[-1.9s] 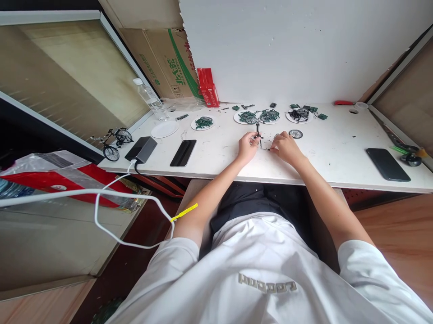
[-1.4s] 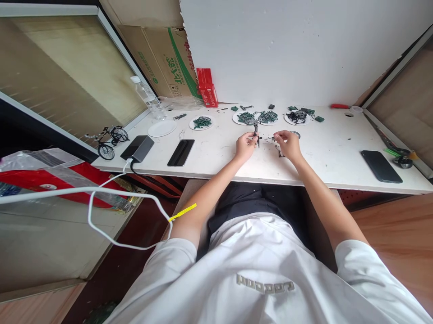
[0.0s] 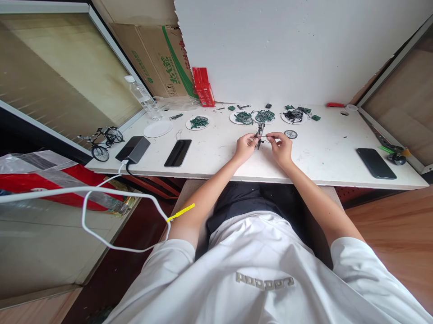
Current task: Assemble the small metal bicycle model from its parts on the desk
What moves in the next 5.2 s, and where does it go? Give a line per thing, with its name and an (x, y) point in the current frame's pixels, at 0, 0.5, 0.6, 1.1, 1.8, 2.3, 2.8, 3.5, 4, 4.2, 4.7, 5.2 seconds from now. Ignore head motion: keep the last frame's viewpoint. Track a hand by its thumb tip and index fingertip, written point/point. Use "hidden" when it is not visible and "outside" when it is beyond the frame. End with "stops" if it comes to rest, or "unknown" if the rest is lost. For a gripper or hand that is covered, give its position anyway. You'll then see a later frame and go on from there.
small thin screwdriver: (269, 137) (268, 135) (269, 134) (282, 136) (283, 137) hidden hidden hidden hidden hidden hidden (267, 140)
right hand: (268, 134)/(266, 137) (271, 135)/(267, 137) (272, 133)/(269, 134) (284, 138)/(283, 138) (280, 143)/(278, 137) (285, 138)/(284, 140) (269, 151)/(268, 137) (277, 143)/(272, 141) (277, 140)/(274, 142) (279, 135)/(275, 138) (278, 131)/(272, 132) (263, 139)/(264, 137)

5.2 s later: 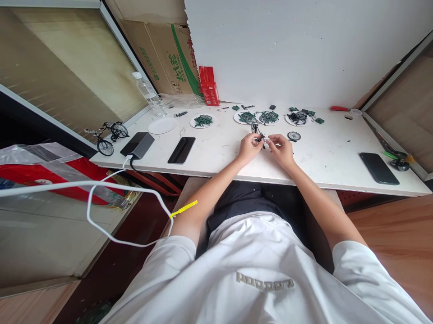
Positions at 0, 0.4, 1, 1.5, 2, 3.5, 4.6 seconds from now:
curved black model mudguard: hidden hidden hidden hidden hidden (288, 148) (278, 141)
left hand: (264, 141)/(262, 139) (265, 142)/(262, 139) (265, 142)/(262, 140) (266, 142)/(262, 141) (268, 141)/(263, 141) (266, 138)/(261, 140) (262, 127)/(259, 131)
right hand: (267, 139)/(268, 138) (265, 143)/(265, 139) (266, 140)/(266, 140) (265, 141)/(266, 141) (267, 140)/(267, 140) (289, 142)/(288, 143) (272, 144)/(272, 140)

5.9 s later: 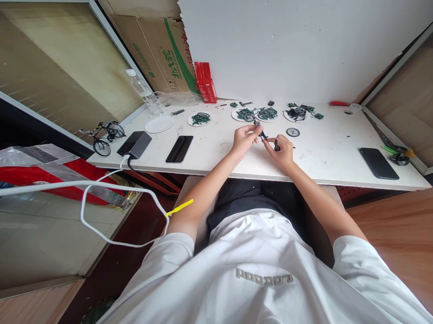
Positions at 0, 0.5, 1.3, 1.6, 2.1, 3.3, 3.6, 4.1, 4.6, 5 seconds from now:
curved black model mudguard: (271, 140) (271, 141) (270, 141) (271, 142) (276, 145) (287, 147) (288, 144) (270, 135) (265, 135) (264, 138)
left hand: (265, 124)/(261, 130) (266, 126)/(262, 132) (264, 125)/(260, 130) (264, 125)/(259, 130) (261, 124)/(258, 129) (259, 129)/(256, 131) (257, 128)/(256, 130) (256, 127)/(255, 129) (260, 128)/(257, 131) (264, 131)/(260, 133)
right hand: (264, 141)/(266, 144) (264, 142)/(265, 144) (263, 142)/(263, 145) (264, 142)/(264, 144) (270, 139)/(265, 147) (269, 134)/(275, 150) (269, 130)/(270, 141) (270, 139)/(272, 137) (269, 132)/(271, 139) (266, 136)/(267, 142)

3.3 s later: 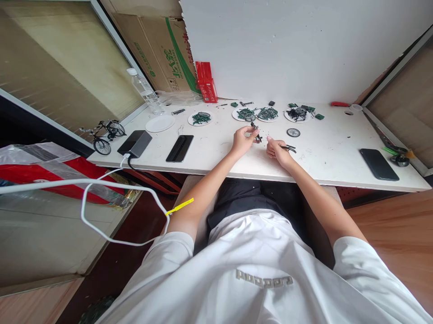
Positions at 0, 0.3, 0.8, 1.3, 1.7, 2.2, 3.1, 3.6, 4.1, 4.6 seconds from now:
partly assembled black model bicycle: (256, 133) (255, 132) (254, 131) (256, 132) (259, 134) (261, 135) (265, 135) stops
curved black model mudguard: (288, 148) (288, 144) (271, 135) (265, 135) (265, 138) stops
left hand: (260, 129)/(257, 131) (258, 128)/(256, 130) (257, 127)/(255, 129) (260, 128)/(258, 132) (264, 131)/(261, 133) (266, 134)/(263, 135) (269, 133)/(267, 134) stops
right hand: (269, 134)/(276, 150) (270, 131)/(270, 141) (271, 139)/(273, 137) (270, 133)/(272, 139) (267, 136)/(267, 142) (268, 139)/(266, 143) (268, 135)/(270, 141) (268, 136)/(269, 142) (269, 138)/(268, 138) (266, 141)/(264, 136)

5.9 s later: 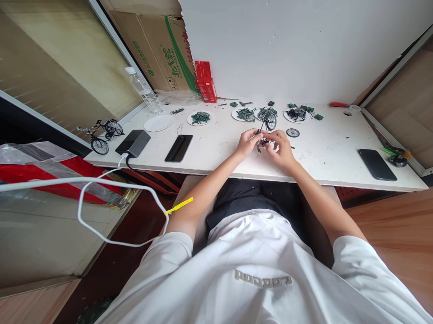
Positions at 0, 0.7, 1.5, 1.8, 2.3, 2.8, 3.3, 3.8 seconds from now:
small thin screwdriver: hidden hidden (289, 146) (289, 138) (276, 131) (273, 136) stops
right hand: (263, 143)/(260, 136) (278, 136)/(274, 135) (290, 146)/(290, 146) (291, 139)/(290, 139) (279, 131)/(274, 130) (276, 136)/(270, 137) stops

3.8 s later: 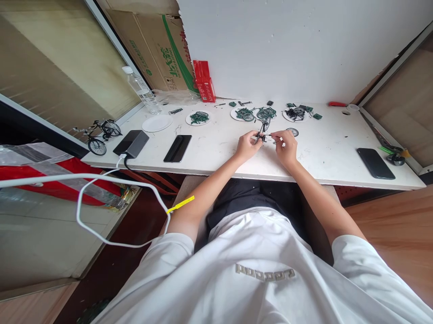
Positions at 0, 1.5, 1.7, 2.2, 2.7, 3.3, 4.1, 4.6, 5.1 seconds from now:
right hand: (277, 135)/(271, 137) (268, 138)/(269, 143) stops

